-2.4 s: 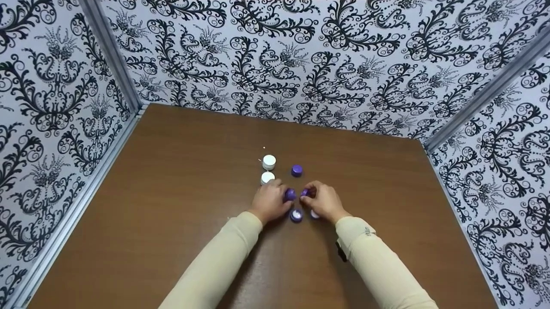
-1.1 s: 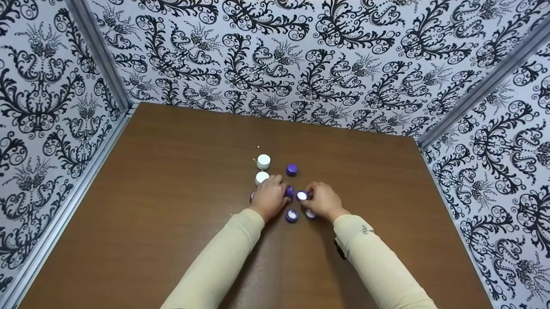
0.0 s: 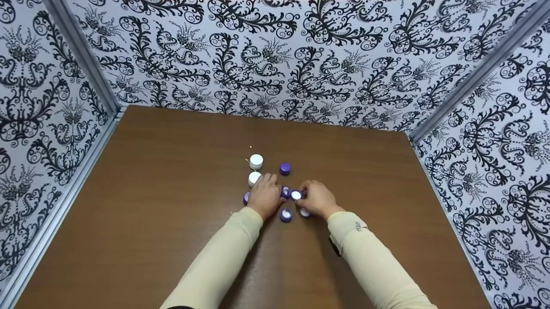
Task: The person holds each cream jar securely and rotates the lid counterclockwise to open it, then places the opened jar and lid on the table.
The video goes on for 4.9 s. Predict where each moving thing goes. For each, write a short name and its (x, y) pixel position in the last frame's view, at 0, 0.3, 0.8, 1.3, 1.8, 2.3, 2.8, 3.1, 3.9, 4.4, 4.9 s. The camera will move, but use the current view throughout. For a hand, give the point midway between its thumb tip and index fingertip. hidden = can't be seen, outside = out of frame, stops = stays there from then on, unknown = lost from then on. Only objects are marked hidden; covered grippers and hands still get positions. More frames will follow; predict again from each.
left hand: (282, 198) (282, 197) (283, 198) (282, 199) (280, 198) (279, 181) (285, 173) (288, 169) (286, 171) (291, 171) (279, 179)

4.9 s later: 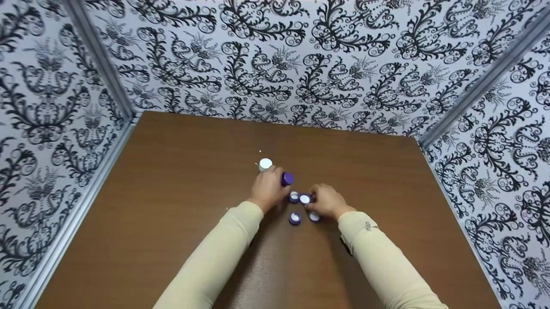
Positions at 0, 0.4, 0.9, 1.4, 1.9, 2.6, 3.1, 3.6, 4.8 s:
purple jar lid with white lining: (288, 178) (288, 182) (295, 186) stops
left hand: (288, 183) (289, 188) (294, 191) stops
right hand: (310, 203) (311, 199) (299, 187) (300, 189) (299, 189) (300, 189) (297, 188) (297, 184) (298, 189)

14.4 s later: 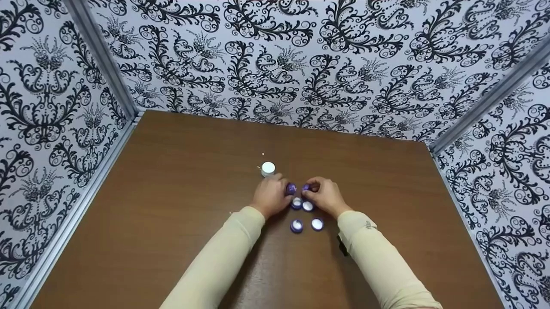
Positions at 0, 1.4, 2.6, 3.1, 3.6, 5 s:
left hand: (291, 194) (292, 189) (294, 191) (293, 192) (293, 192) (258, 171)

